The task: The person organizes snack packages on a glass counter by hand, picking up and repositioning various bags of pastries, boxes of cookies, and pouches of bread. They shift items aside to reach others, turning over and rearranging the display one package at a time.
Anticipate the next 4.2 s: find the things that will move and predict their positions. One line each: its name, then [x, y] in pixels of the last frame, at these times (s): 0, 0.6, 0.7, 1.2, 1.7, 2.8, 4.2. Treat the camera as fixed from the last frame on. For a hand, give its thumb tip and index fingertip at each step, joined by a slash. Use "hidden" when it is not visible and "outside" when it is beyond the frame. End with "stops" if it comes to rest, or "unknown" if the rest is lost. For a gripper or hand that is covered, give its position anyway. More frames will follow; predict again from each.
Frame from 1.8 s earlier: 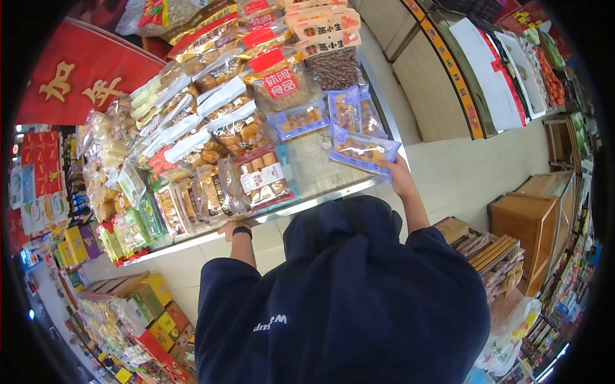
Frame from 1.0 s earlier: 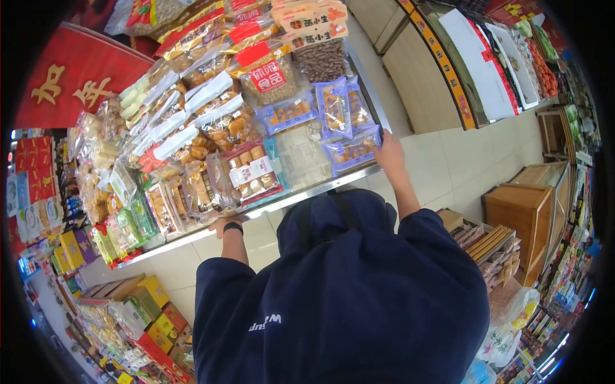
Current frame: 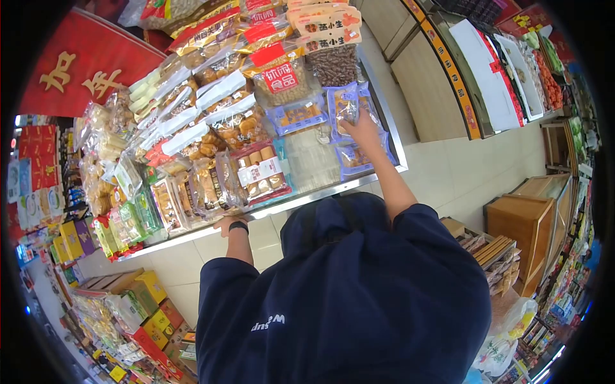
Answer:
purple pastry packet: [344, 109] [361, 107] [369, 103] stops
purple pastry packet: [299, 115] [299, 115] [299, 115] [299, 115] [299, 115] [304, 120] [333, 118]
right hand: [341, 122]/[361, 108] [366, 115]/[369, 106] [375, 109]/[380, 99] [364, 109]/[382, 91] [356, 116]/[373, 90] [309, 137]/[300, 109] [317, 128]/[324, 104]

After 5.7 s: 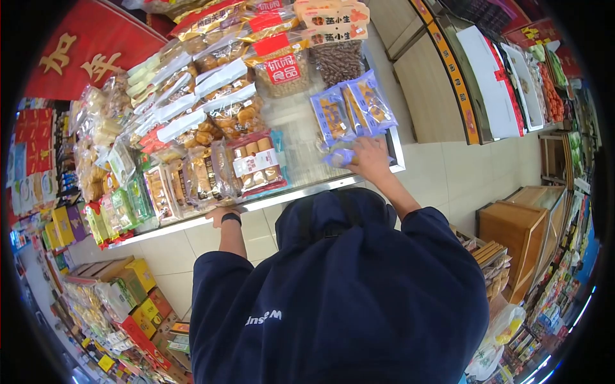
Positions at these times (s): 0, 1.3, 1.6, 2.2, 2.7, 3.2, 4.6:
purple pastry packet: [350, 156] [341, 117] [339, 111] stops
red pack of brown roll cakes: [256, 163] [256, 163] [256, 163] [256, 163] [253, 164] [299, 121] [289, 115]
left hand: [207, 215]/[219, 208] [209, 201]/[219, 200] [208, 209]/[218, 206] [214, 223]/[219, 223] [253, 195]/[242, 184] [263, 197]/[254, 183] [283, 164]/[242, 149]
right hand: [349, 167]/[353, 149] [322, 103]/[322, 88] [314, 117]/[317, 99] [310, 125]/[317, 104] [269, 163]/[277, 161] [317, 120]/[322, 121] [285, 129]/[294, 107]

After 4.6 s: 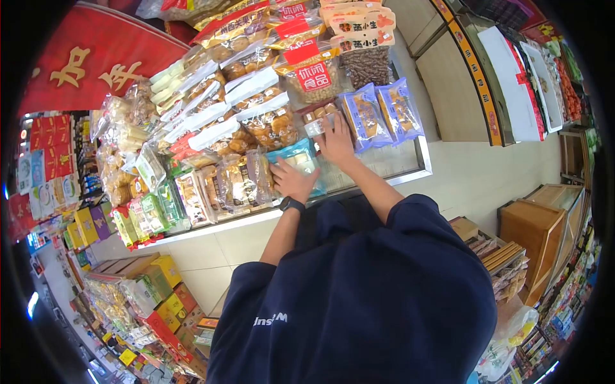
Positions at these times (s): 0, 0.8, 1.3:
teal pack of white roll cakes: [296, 167] [326, 121] [325, 125]
left hand: [317, 171]/[277, 157] [346, 122]/[304, 106] [310, 169]/[279, 168]
right hand: [318, 137]/[327, 115] [366, 177]/[365, 170] [328, 182]/[326, 171]

